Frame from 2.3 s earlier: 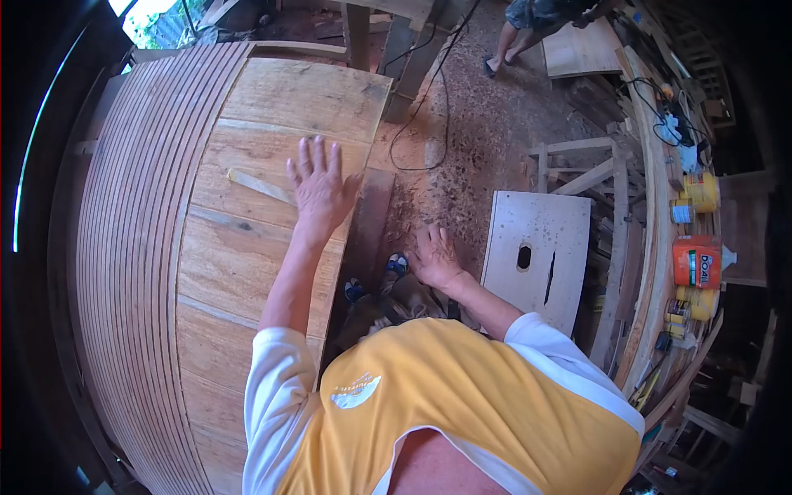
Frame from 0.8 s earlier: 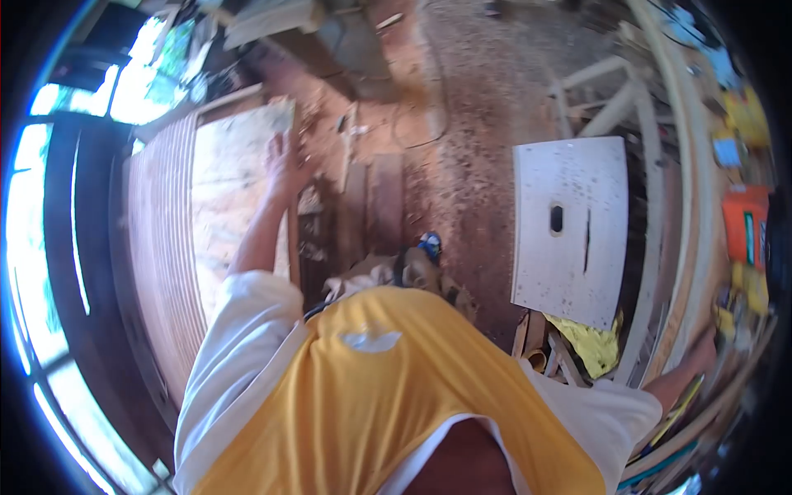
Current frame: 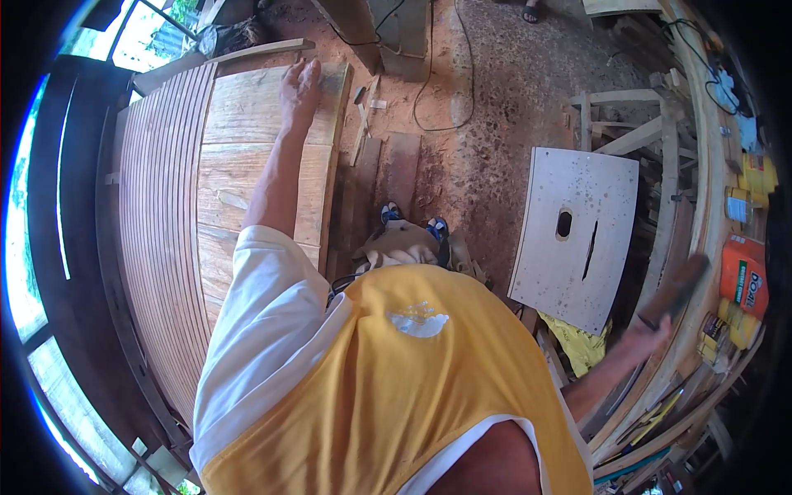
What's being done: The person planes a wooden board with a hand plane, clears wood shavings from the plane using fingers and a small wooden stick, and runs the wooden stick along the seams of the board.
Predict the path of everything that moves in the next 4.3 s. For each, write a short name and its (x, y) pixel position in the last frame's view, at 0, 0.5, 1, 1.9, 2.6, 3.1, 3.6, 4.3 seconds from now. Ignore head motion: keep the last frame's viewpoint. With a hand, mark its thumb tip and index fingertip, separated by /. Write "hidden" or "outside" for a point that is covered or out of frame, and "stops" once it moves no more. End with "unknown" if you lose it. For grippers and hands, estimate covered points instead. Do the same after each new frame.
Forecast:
dark wooden hand plane: (672, 293) (334, 127) (346, 89) (333, 141) (349, 61) (353, 46) (355, 36) (335, 98)
left hand: (318, 64)/(303, 64) (331, 86)/(322, 77) (331, 55)/(329, 58) (328, 96)/(325, 98) (340, 24)/(340, 28) (343, 12)/(341, 15) outside/(346, 5) (329, 52)/(327, 54)
right hand: (667, 315)/(664, 302) (345, 158)/(346, 128) (338, 114)/(367, 95) (329, 169)/(355, 143) (339, 85)/(371, 71) (343, 72)/(372, 57) (346, 60)/(376, 45) (332, 122)/(360, 97)

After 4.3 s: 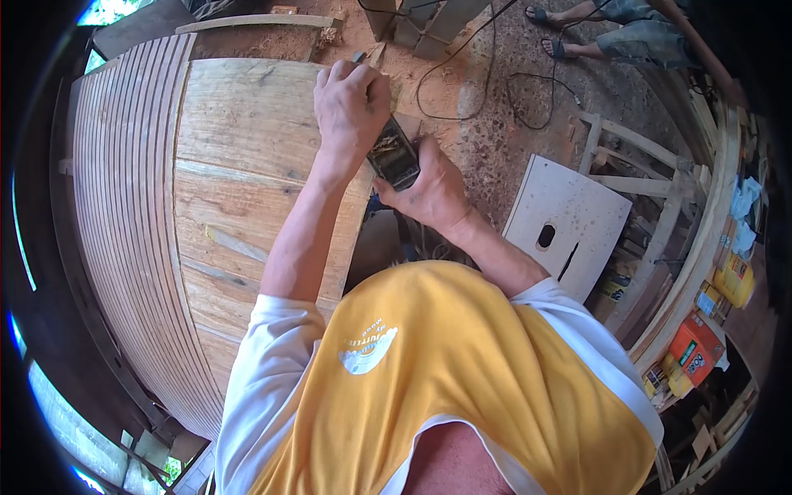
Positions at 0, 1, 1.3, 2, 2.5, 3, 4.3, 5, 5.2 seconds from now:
dark wooden hand plane: (385, 144) (385, 76) (300, 78) (294, 238) (382, 218) (360, 261) (333, 358) (329, 370) (331, 367)
left hand: (384, 67)/(379, 68) (390, 80)/(379, 51) (352, 191)/(328, 166) (333, 304)/(316, 311) (368, 245)/(374, 242) (354, 288)/(363, 282) (328, 378)/(334, 366) (325, 389)/(334, 376) (328, 383)/(336, 371)
right hand: (377, 179)/(416, 146) (395, 115)/(412, 66) (316, 113)/(331, 70) (333, 224)/(297, 199) (385, 180)/(341, 204) (364, 225)/(326, 253) (336, 340)/(310, 350) (332, 356)/(309, 365) (333, 353)/(310, 362)

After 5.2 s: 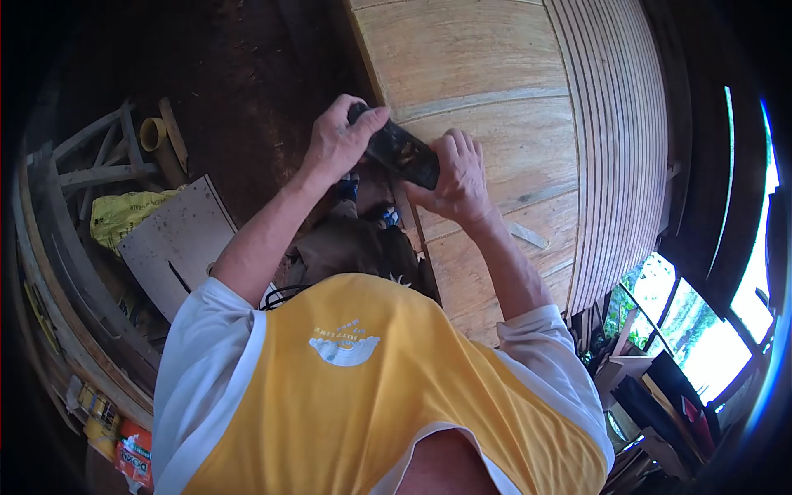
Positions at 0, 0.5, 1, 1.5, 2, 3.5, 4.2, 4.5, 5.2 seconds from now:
dark wooden hand plane: (395, 147) (389, 123) (375, 60) (369, 61) (355, 33) (340, 0) outside outside outside
left hand: (385, 111)/(368, 112) (374, 84)/(363, 91) (364, 19)/(350, 34) (354, 22)/(340, 36) outside/(323, 9) outside outside outside outside
right hand: (409, 185)/(435, 154) (405, 161)/(428, 127) (387, 97)/(411, 62) (387, 94)/(406, 55) (371, 64)/(394, 28) (357, 28)/outside outside (345, 4)/outside outside

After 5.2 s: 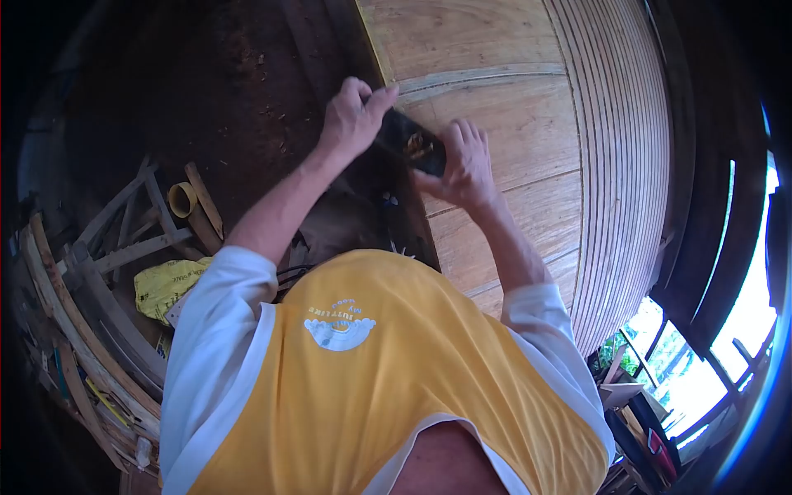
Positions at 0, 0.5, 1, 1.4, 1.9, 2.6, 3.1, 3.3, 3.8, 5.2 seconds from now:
dark wooden hand plane: (405, 137) (299, 94) (388, 8) outside (472, 20) (372, 58) (365, 41) outside outside outside
left hand: (395, 90)/(368, 99) (248, 51)/(276, 63) (300, 4)/outside (327, 24)/(363, 6) (332, 38)/(360, 27) (370, 23)/(350, 23) (360, 12)/(339, 18) outside outside outside
right hand: (419, 172)/(441, 140) (324, 133)/(344, 111) (397, 13)/(412, 27) (496, 2)/(495, 16) (469, 22)/(479, 36) (390, 93)/(409, 53) (382, 71)/(403, 35) outside outside outside

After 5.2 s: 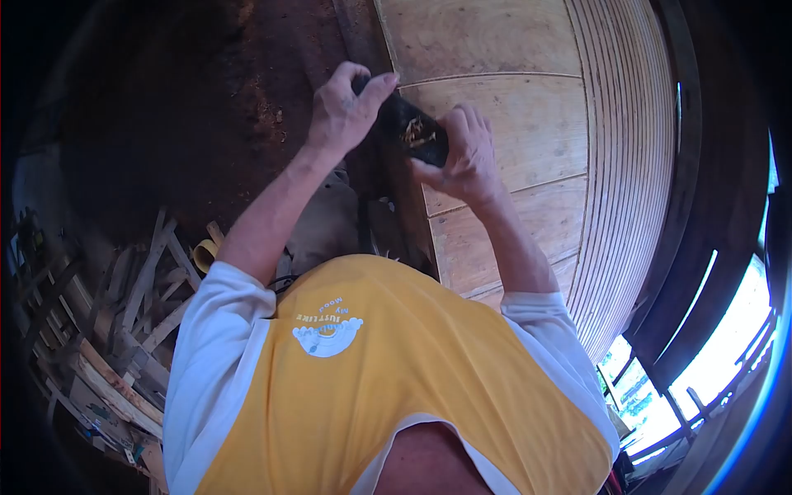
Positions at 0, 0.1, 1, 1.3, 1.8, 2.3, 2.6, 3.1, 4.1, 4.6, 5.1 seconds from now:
dark wooden hand plane: (403, 123) (397, 68) (389, 65) outside (373, 8) outside outside outside outside outside outside
left hand: (395, 79)/(368, 80) (383, 23)/(357, 27) (376, 22)/(358, 35) outside outside outside outside outside outside unknown
right hand: (417, 158)/(441, 124) (407, 104)/(435, 71) (403, 102)/(430, 68) (382, 3)/outside (387, 38)/(411, 4) outside outside outside outside outside outside

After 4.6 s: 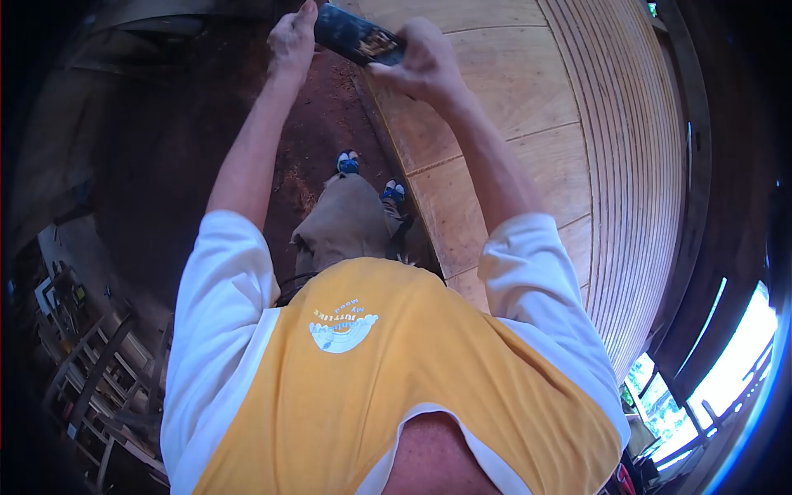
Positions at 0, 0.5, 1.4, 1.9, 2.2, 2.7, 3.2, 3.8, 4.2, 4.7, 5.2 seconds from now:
dark wooden hand plane: (356, 36) (473, 73) outside outside (326, 13) (321, 6) outside outside (437, 2) (394, 13) (388, 59)
left hand: (319, 8)/(315, 21) (354, 98)/(341, 64) outside outside outside outside outside outside outside (364, 18)/(392, 2) (377, 63)/(381, 56)
right hand: (378, 69)/(400, 40) (461, 88)/(489, 91) outside outside (344, 31)/(357, 0) (343, 28)/outside (330, 9)/outside outside outside/(437, 12) (383, 37)/(425, 29) (375, 79)/(415, 61)

